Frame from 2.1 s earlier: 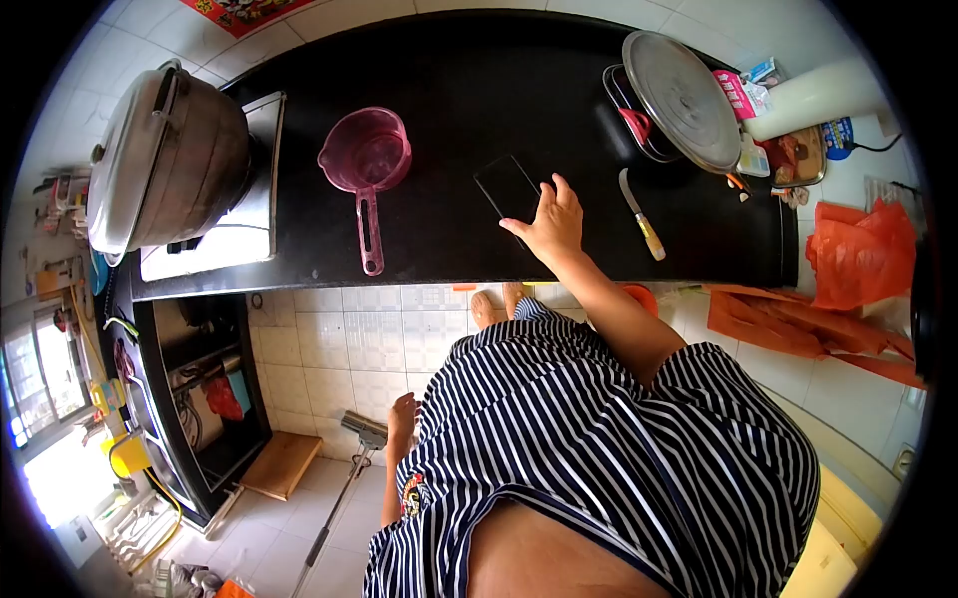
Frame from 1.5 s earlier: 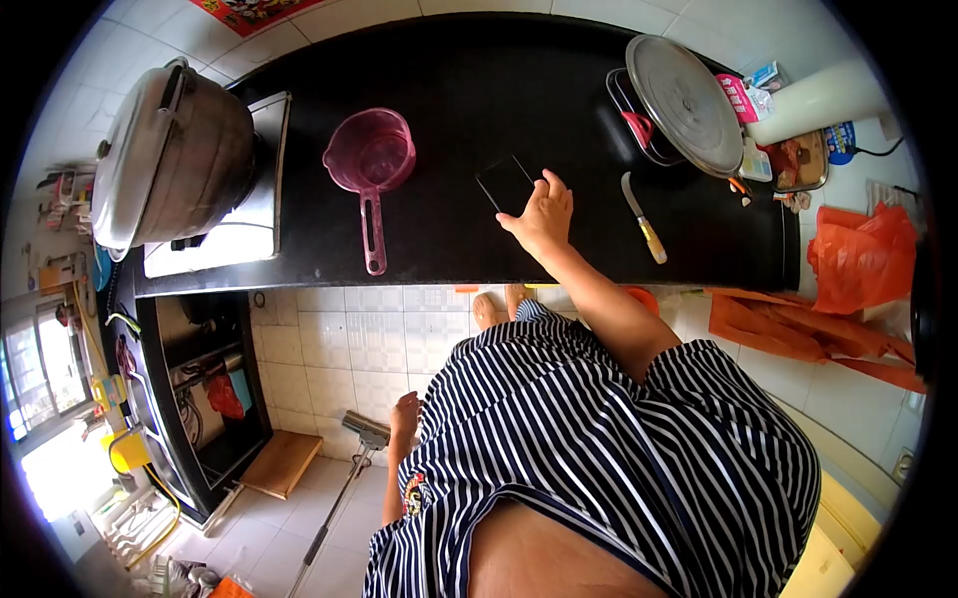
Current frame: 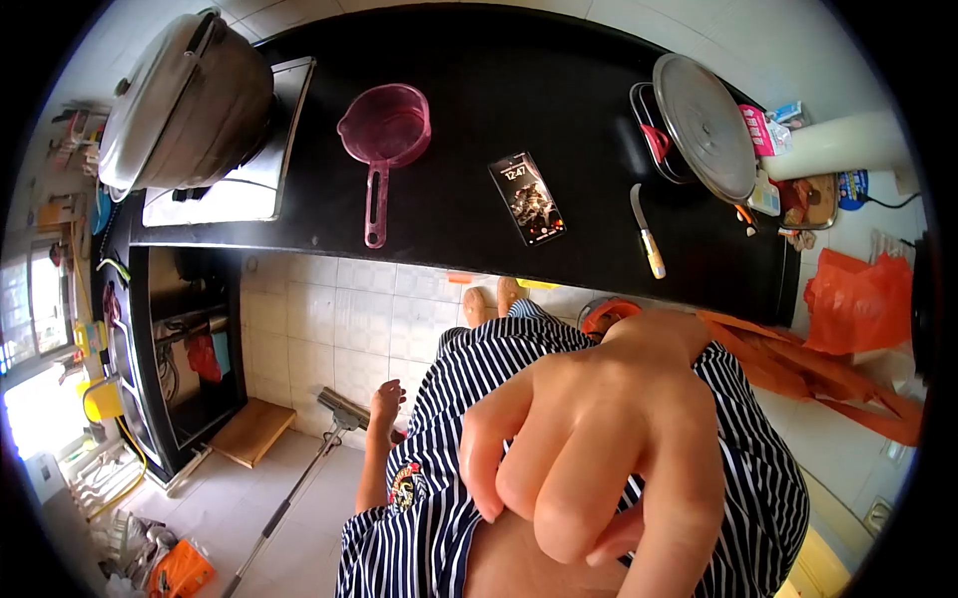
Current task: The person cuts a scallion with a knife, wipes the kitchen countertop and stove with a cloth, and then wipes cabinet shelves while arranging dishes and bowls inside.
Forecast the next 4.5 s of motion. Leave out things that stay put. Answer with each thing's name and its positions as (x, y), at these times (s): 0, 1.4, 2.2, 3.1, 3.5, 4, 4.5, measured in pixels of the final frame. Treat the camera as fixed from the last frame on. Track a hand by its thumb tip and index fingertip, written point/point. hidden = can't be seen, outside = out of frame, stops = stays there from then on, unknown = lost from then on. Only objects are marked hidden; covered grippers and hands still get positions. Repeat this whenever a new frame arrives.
left hand: (398, 387)/(399, 380) (348, 415)/(352, 411) (282, 434)/(287, 430) (167, 411)/(172, 411) (132, 374)/(135, 372) (100, 305)/(100, 302) (108, 265)/(108, 263)
right hand: outside (163, 565)/(163, 570) (209, 334)/(212, 330) (114, 293)/(116, 289) (116, 291)/(113, 279) (119, 274)/(114, 264) (109, 288)/(110, 277)

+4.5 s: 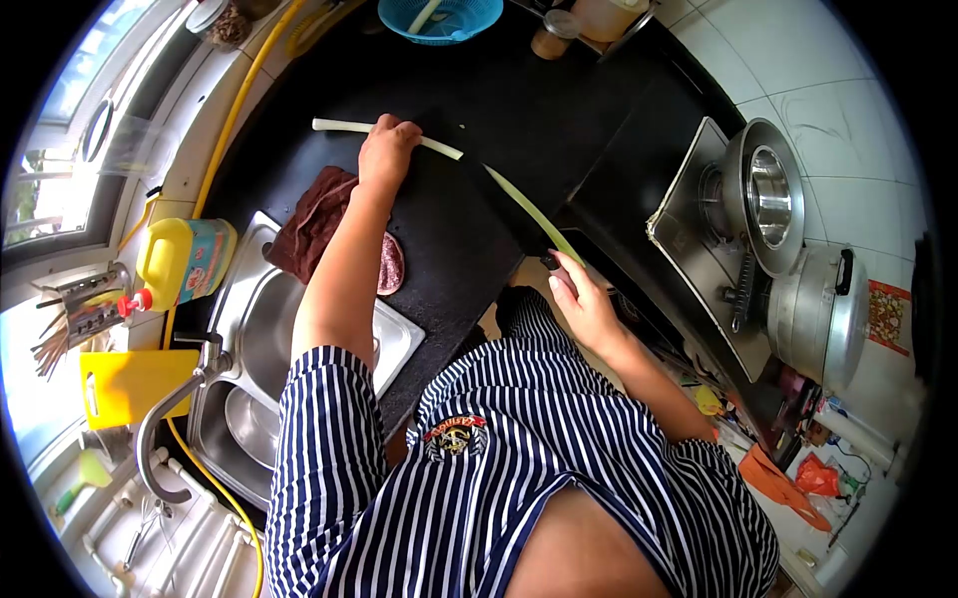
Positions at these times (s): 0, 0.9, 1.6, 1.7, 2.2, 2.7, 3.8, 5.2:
long scallion stalk: (457, 154) (440, 151) (505, 184) (505, 184) (527, 199) (508, 170) outside outside
black cleaver knife: (518, 224) (477, 174) (560, 196) (566, 179) (594, 154) (595, 146) (561, 114) hidden
left hand: (417, 139)/(418, 132) (412, 141)/(412, 136) (388, 142)/(394, 133) (380, 136)/(385, 125) (540, 222)/(557, 209) (491, 184)/(496, 159) (427, 16)/outside (467, 185)/(426, 133)
right hand: (552, 282)/(555, 253) (495, 210)/(500, 186) (561, 229)/(565, 202) (580, 217)/(582, 197) (612, 211)/(610, 198) (618, 203)/(614, 191) (596, 164)/(593, 147) unknown

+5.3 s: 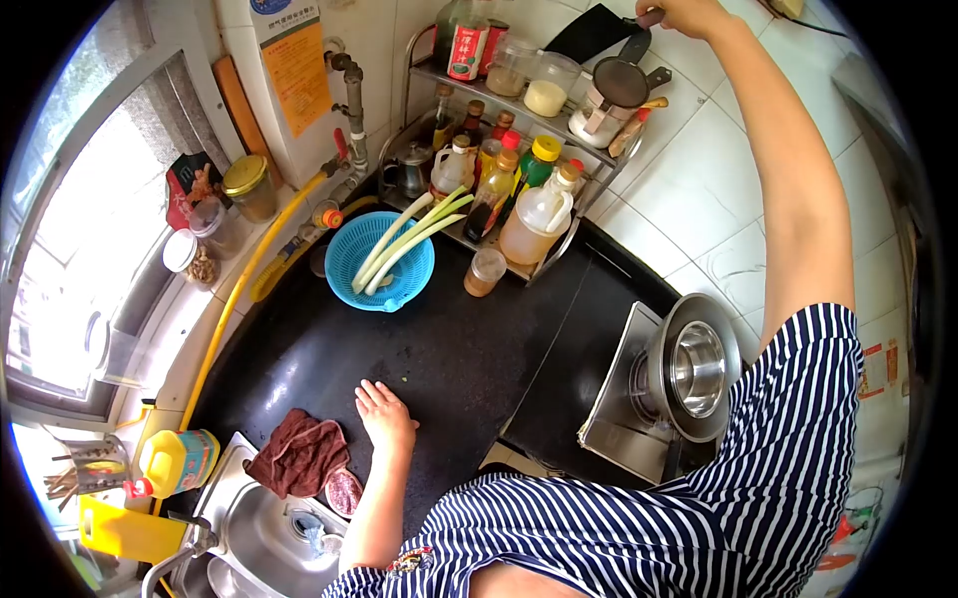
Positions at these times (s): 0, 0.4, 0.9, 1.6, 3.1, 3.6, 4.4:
black cleaver knife: (593, 30) (567, 48) (582, 52) hidden hidden hidden hidden
dark brown cloth: (298, 454) (298, 454) (298, 454) (298, 454) (287, 461) (387, 490) (484, 397)
pink oval scrubbing sponge: (344, 492) (344, 492) (343, 494) (341, 497) (212, 503) stops
right hand: (661, 28)/(648, 19) (602, 31)/(592, 31) (595, 30)/(587, 26) (416, 436)/(403, 435) (301, 476)/(285, 463) (409, 474)/(395, 482) (450, 412)/(459, 379)

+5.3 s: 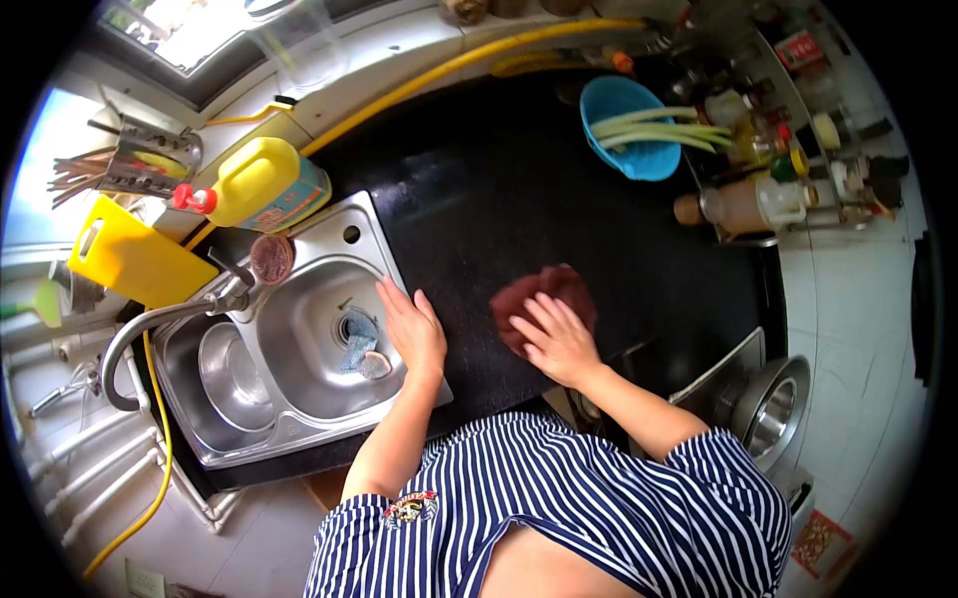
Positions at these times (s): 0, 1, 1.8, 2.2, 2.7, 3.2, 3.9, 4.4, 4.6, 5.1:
dark brown cloth: (542, 306) hidden (485, 314) (457, 412) (242, 484) (386, 447) (483, 389) (477, 210) (480, 172) (593, 331)
left hand: (418, 292)/(384, 277) (416, 291)/(384, 275) (385, 488)/(367, 470) (371, 540)/(369, 534) (366, 551)/(365, 543) (349, 500)/(346, 487) (515, 400)/(504, 369) (515, 206)/(512, 172) (525, 153)/(500, 126) (596, 347)/(607, 318)
right hand: (532, 347)/(518, 317) (394, 274)/(373, 246) (461, 335)/(460, 305) (434, 428)/(433, 412) (250, 495)/(240, 495) (392, 464)/(373, 462) (580, 470)/(575, 456) (568, 522)/(566, 517) (560, 528)/(557, 523) (598, 498)/(595, 493)

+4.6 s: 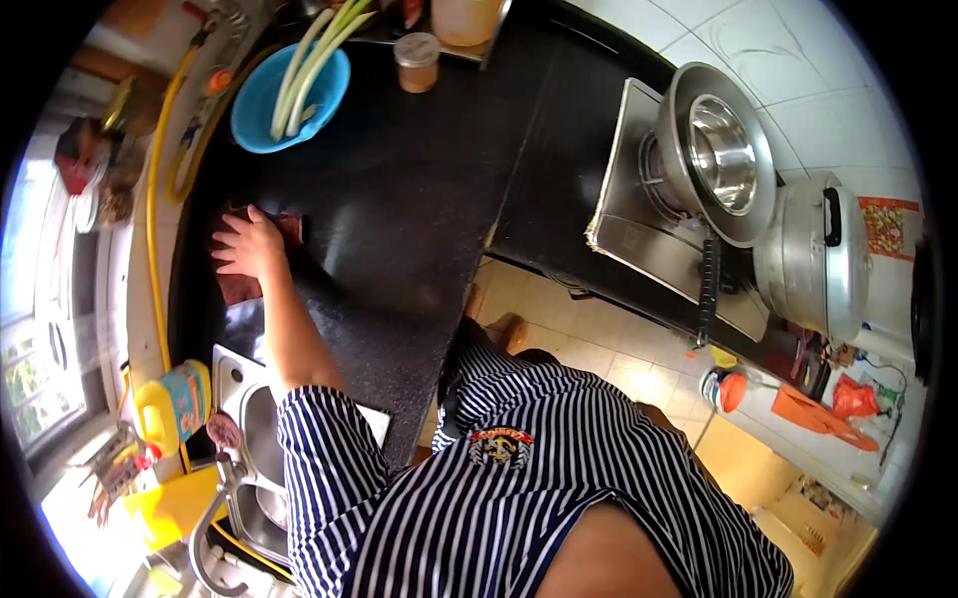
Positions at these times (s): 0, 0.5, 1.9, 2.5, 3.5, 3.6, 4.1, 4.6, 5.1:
dark brown cloth: (254, 251) (428, 269) (524, 182) (552, 50) (610, 119) (610, 147) (608, 117) (603, 119) (622, 70)
left hand: (257, 208)/(228, 213) (451, 275)/(434, 243) (551, 210)/(549, 171) (573, 45)/(565, 31) (628, 151)/(635, 137) (623, 180)/(634, 163) (632, 143)/(634, 125) (626, 145)/(632, 123) (644, 90)/(650, 82)
right hand: (627, 411)/(624, 408) (623, 371)/(620, 367) (608, 415)/(606, 408) (612, 415)/(611, 410) (592, 429)/(591, 424) (593, 430)/(591, 427) (603, 423)/(600, 417) (613, 397)/(610, 391) (618, 398)/(615, 391)

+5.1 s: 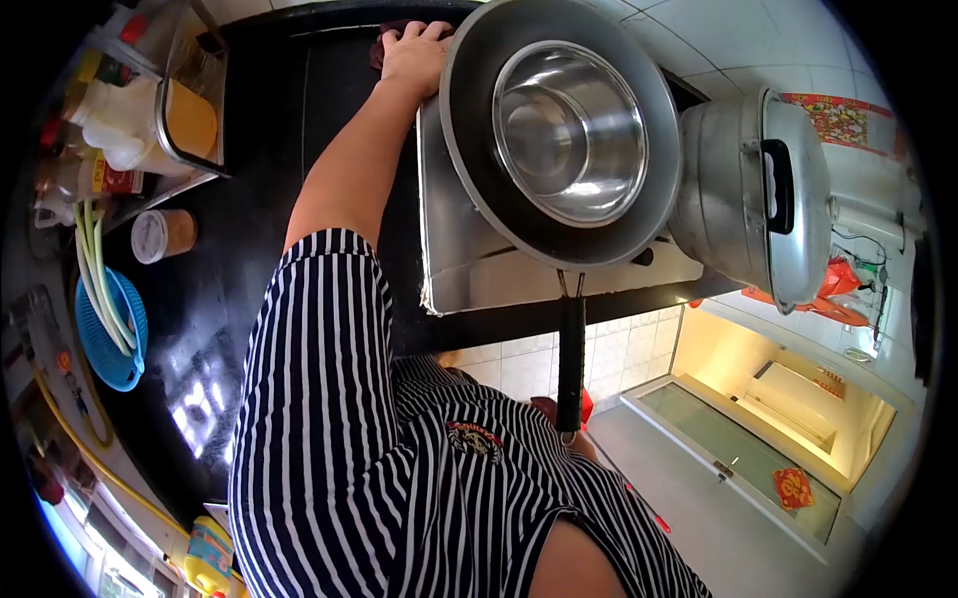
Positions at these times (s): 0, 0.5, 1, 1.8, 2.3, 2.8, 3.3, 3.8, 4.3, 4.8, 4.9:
dark brown cloth: (407, 45) (403, 203) (390, 262) (383, 124) (421, 293) (525, 271) (573, 252) (550, 281) (640, 295) (681, 269) (693, 267)
left hand: (447, 58)/(456, 39) (432, 207)/(437, 183) (428, 275)/(428, 239) (427, 146)/(424, 119) (444, 319)/(447, 285) (534, 304)/(537, 270) (579, 280)/(584, 256) (556, 300)/(555, 266) (643, 307)/(647, 288) (691, 269)/(692, 250) (691, 278)/(695, 262)
right hand: (544, 400)/(541, 390) (536, 411)/(533, 404) (550, 405)/(546, 396) (534, 415)/(530, 408) (542, 437)/(537, 430) (527, 474)/(526, 470) (568, 437)/(565, 431) (572, 431)/(566, 425) (617, 410)/(612, 405) (624, 416)/(618, 412) (623, 416)/(618, 412)

